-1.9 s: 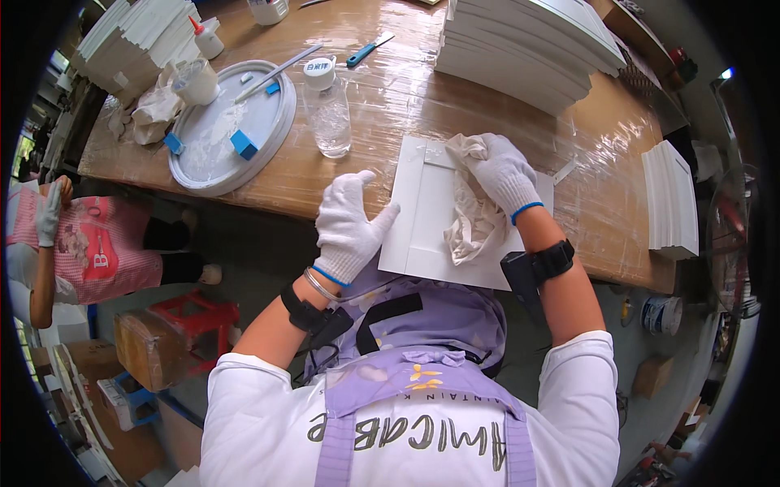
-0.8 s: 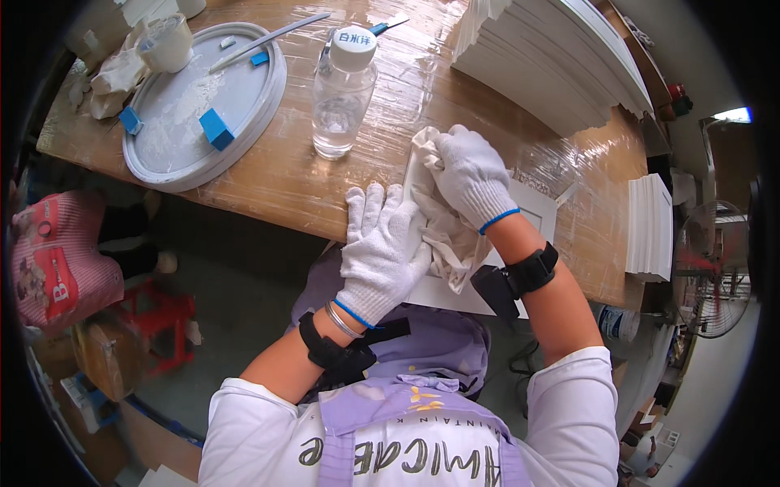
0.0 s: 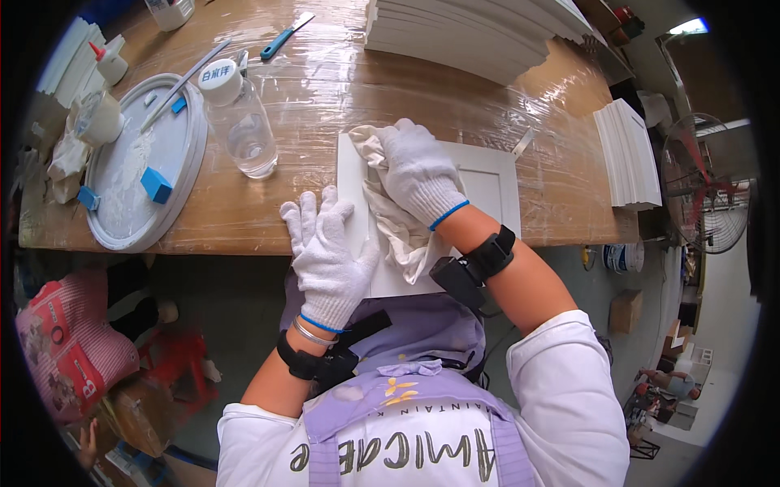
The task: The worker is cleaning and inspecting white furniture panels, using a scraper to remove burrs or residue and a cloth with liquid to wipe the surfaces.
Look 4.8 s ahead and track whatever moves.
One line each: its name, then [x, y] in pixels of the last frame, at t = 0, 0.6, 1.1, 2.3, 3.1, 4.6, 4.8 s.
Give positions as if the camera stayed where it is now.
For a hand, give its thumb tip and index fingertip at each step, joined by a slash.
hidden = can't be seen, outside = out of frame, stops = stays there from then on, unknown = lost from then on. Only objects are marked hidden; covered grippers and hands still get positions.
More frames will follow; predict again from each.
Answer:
crumpled off-white cloth: [395, 213] [472, 218] [475, 211] [447, 204] [464, 205] [464, 193] [462, 192]
left hand: [366, 239]/[345, 206] [355, 237]/[341, 208] [355, 237]/[341, 208] [358, 234]/[344, 204] [325, 205]/[309, 174] [320, 269]/[323, 242] [310, 268]/[318, 246]
right hand: [388, 155]/[387, 140] [484, 161]/[489, 152] [501, 159]/[498, 161] [452, 139]/[454, 137] [445, 169]/[451, 149] [450, 156]/[453, 143] [446, 161]/[450, 141]

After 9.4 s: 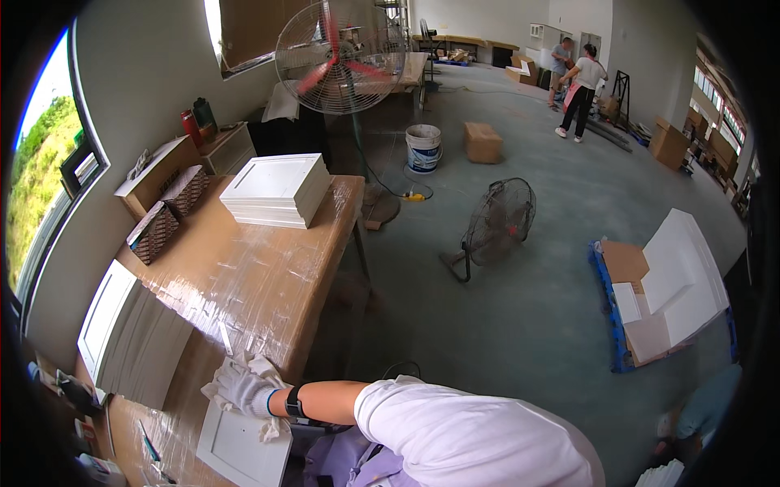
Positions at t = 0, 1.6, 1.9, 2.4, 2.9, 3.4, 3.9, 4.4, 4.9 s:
crumpled off-white cloth: [256, 390] [254, 393] [255, 391] [255, 390] [256, 391] [256, 390] [255, 393] [257, 392] [274, 458]
left hand: outside outside/[271, 476] outside/[270, 475] [263, 486]/[269, 475] outside/[268, 476] outside/[267, 477] outside/[265, 478] outside/[263, 470] outside/[253, 469]
right hand: [226, 401]/[222, 390] [225, 406]/[216, 387] [223, 404]/[214, 387] [225, 405]/[220, 392] [224, 405]/[220, 393] [225, 405]/[221, 391] [226, 406]/[221, 390] [242, 403]/[221, 382] [297, 472]/[273, 477]

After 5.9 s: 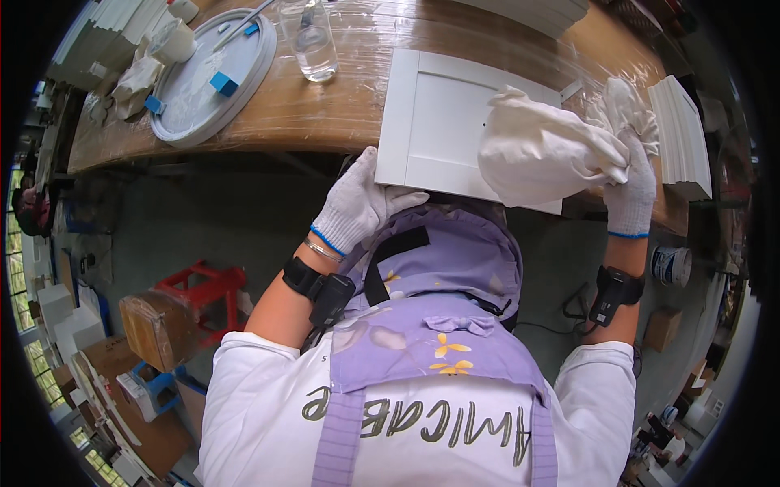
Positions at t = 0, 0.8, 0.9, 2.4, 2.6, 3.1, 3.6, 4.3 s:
crumpled off-white cloth: [555, 146] [633, 135] [634, 138] [620, 133] [598, 74] [529, 37] stops
white panel with center hole: [473, 127] [473, 134] [474, 133] [466, 80] stops
left hand: [364, 145]/[403, 148] [383, 165]/[404, 162] [385, 166]/[406, 163] [360, 122]/[344, 99] [388, 111]/[386, 96] [510, 41]/[513, 42] [366, 39]/[381, 32] [511, 24]/[493, 34]
right hand: [631, 130]/[620, 116] [608, 103]/[622, 98] [598, 100]/[611, 96] [612, 113]/[636, 113] [606, 84]/[614, 77] [515, 29]/[503, 40] [529, 16]/[520, 29] [609, 180]/[594, 148]

